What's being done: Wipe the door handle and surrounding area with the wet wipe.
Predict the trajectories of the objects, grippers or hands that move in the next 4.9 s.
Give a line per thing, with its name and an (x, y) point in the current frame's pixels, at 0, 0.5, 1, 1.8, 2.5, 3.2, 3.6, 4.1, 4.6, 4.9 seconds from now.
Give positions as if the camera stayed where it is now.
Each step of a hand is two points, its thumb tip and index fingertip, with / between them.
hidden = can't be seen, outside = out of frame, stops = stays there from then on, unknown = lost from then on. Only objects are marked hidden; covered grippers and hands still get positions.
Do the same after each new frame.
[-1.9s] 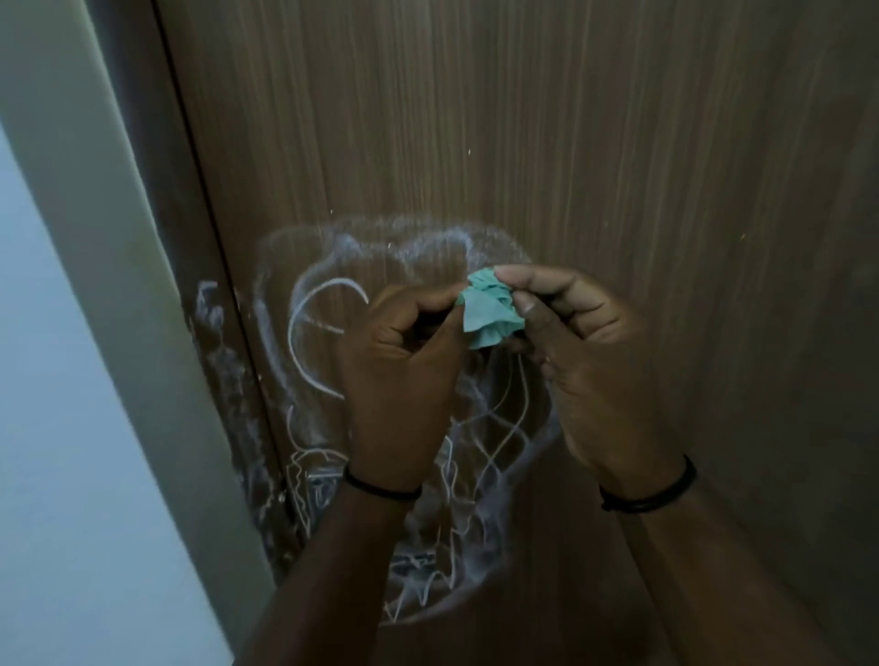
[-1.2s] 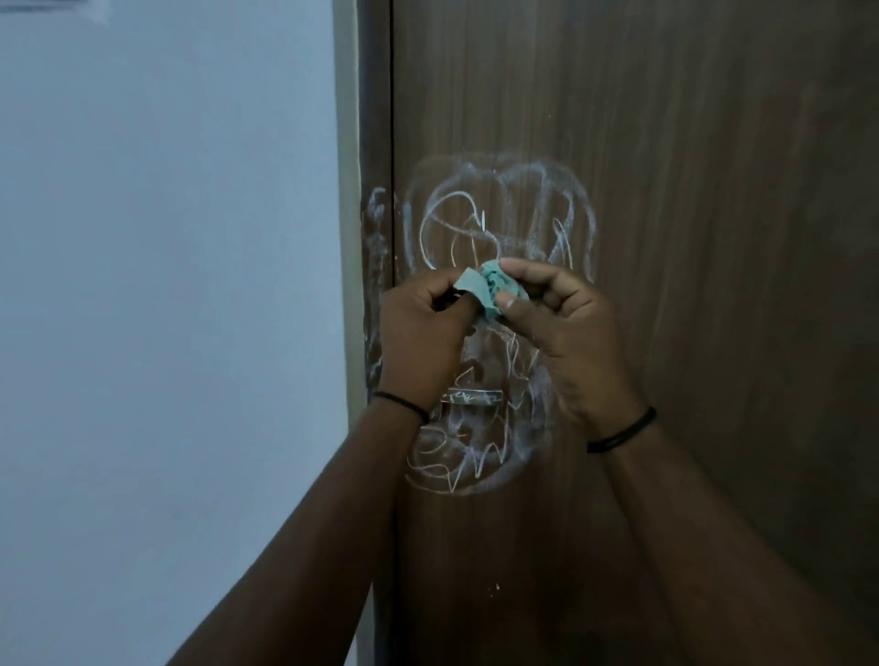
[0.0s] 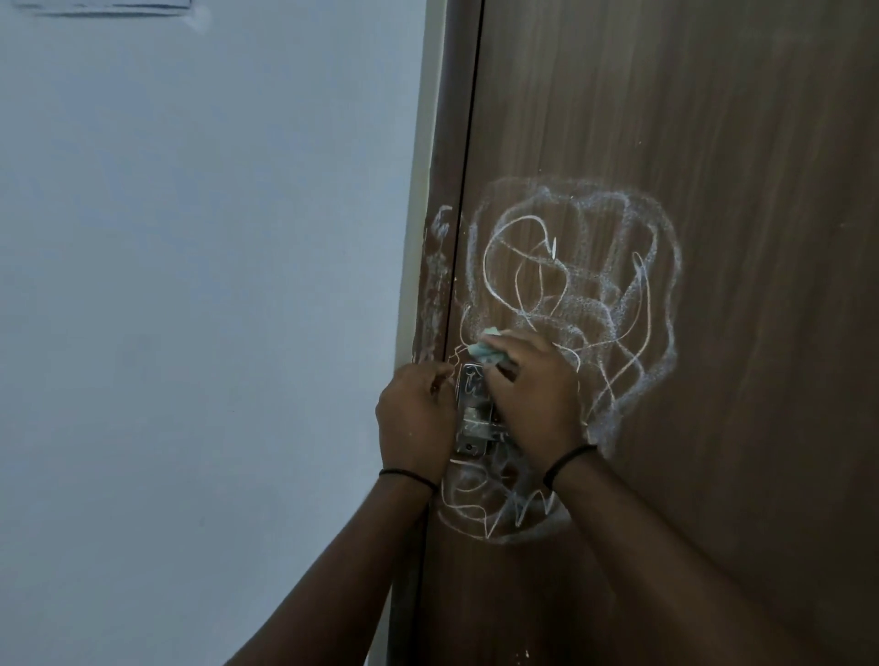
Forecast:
light green wet wipe: (488, 352) (460, 356) (486, 371) (487, 371) (493, 387) (488, 412) (493, 391) (490, 374) (470, 362) (478, 359)
left hand: (445, 377)/(454, 365) (430, 384)/(447, 363) (432, 391)/(452, 368) (425, 387)/(444, 370) (433, 391)/(445, 373) (442, 392)/(449, 380) (441, 392)/(447, 378) (442, 393)/(453, 378) (463, 373)/(460, 344) (465, 360)/(463, 358)
right hand: (488, 368)/(484, 337) (472, 374)/(458, 376) (507, 371)/(494, 371) (500, 372)/(484, 367) (504, 386)/(498, 404) (494, 406)/(497, 413) (499, 385)/(498, 399) (508, 375)/(492, 380) (487, 362)/(470, 367) (509, 353)/(489, 345)

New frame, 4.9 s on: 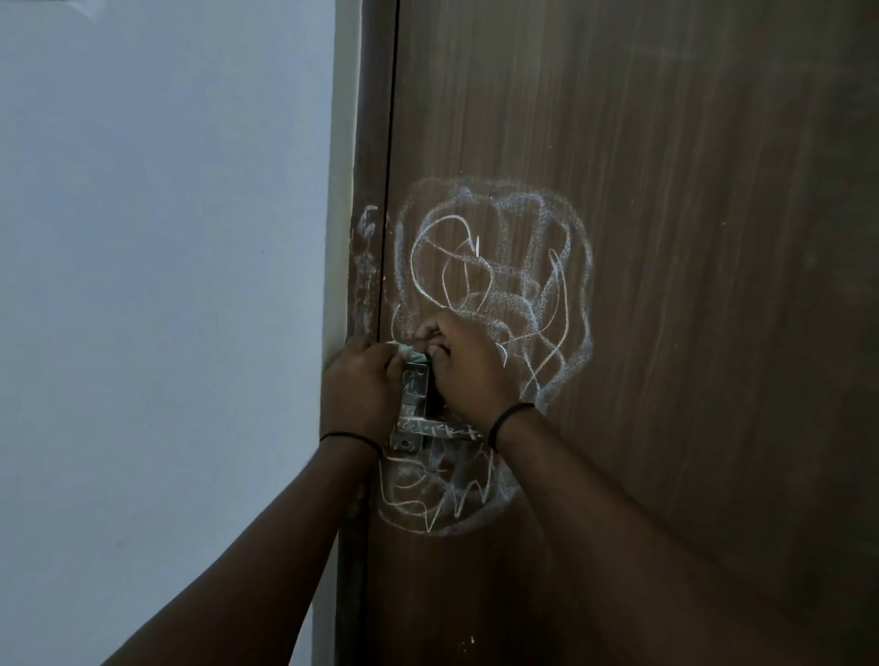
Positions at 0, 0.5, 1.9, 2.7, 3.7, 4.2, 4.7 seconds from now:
light green wet wipe: (411, 356) (400, 350) (389, 397) (385, 416) (385, 447) (411, 453) (431, 444)
left hand: (398, 356)/(396, 355) (388, 355)/(392, 363) (383, 404)/(391, 418) (379, 425)/(387, 432) (391, 456)/(400, 458) (415, 457)/(422, 456) (432, 449)/(440, 444)
right hand: (439, 348)/(419, 340) (457, 363)/(438, 364) (464, 368)/(455, 356) (473, 391)/(462, 364) (492, 420)/(487, 416) (498, 430)/(485, 420) (492, 421)/(481, 417)

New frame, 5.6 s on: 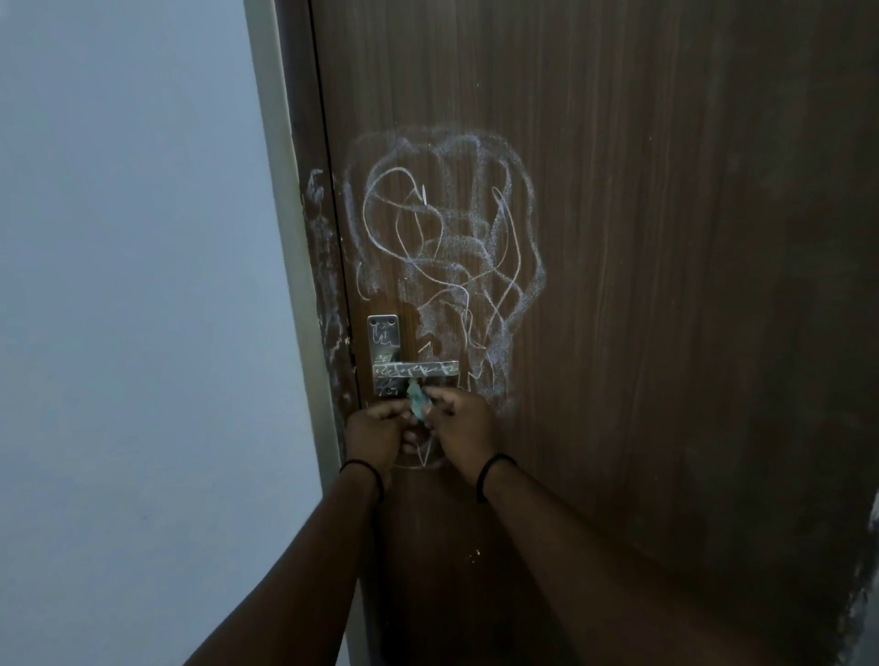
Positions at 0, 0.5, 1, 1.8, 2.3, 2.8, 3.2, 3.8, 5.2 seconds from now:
light green wet wipe: (418, 401) (408, 359) (395, 394) (390, 387) (386, 387) (380, 391) (392, 385) (389, 325) (391, 308)
left hand: (405, 417)/(417, 407) (359, 411)/(368, 393) (363, 400)/(362, 380) (344, 396)/(341, 370) (329, 386)/(341, 370) (333, 388)/(338, 372) (334, 382)/(352, 363) (331, 358)/(342, 347) (331, 348)/(367, 335)
right hand: (429, 405)/(424, 388) (407, 384)/(408, 373) (412, 390)/(409, 389) (393, 396)/(391, 401) (388, 378)/(397, 385) (380, 383)/(385, 393) (399, 375)/(404, 383) (398, 335)/(399, 337) (406, 315)/(398, 312)

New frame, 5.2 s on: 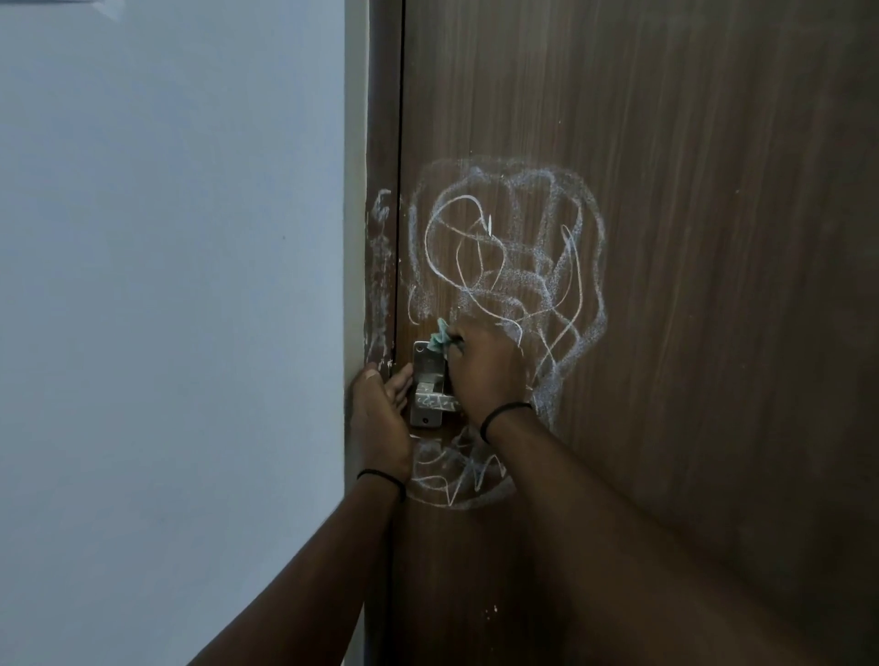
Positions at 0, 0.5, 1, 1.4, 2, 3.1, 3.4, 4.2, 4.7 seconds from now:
light green wet wipe: (441, 336) (428, 365) (446, 355) (445, 350) (442, 361) (422, 341) (405, 400) (416, 386) (420, 382)
left hand: (375, 371)/(415, 363) (376, 374)/(387, 353) (379, 378)/(395, 354) (382, 379)/(390, 361) (378, 368)/(398, 361) (408, 357)/(412, 348) (404, 416)/(412, 413) (408, 398)/(413, 384) (406, 398)/(418, 380)
right hand: (455, 345)/(448, 342) (447, 367)/(435, 368) (458, 356)/(449, 363) (461, 356)/(446, 357) (447, 369)/(447, 378) (465, 337)/(455, 321) (484, 360)/(470, 355) (519, 366)/(507, 364) (520, 382)/(507, 381)

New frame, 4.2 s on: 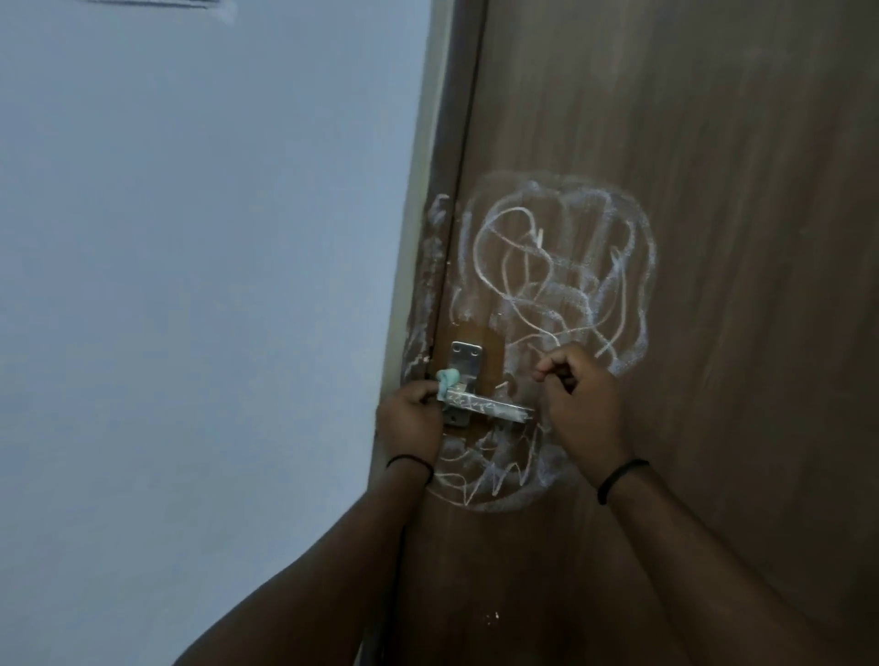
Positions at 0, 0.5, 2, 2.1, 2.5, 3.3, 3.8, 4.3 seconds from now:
light green wet wipe: (448, 383) (452, 379) (456, 417) (458, 410) (454, 373) (482, 395) (456, 392) (478, 393)
left hand: (439, 394)/(445, 381) (437, 394)/(451, 378) (457, 432)/(456, 429) (449, 424)/(443, 420) (418, 405)/(434, 394) (424, 386)/(438, 375) stops
right hand: (551, 377)/(539, 374) (549, 393)/(537, 390) (474, 436)/(449, 402) (485, 411)/(460, 396) (470, 365)/(454, 365) (496, 391)/(490, 394) (466, 381)/(454, 385) (487, 391)/(477, 390)

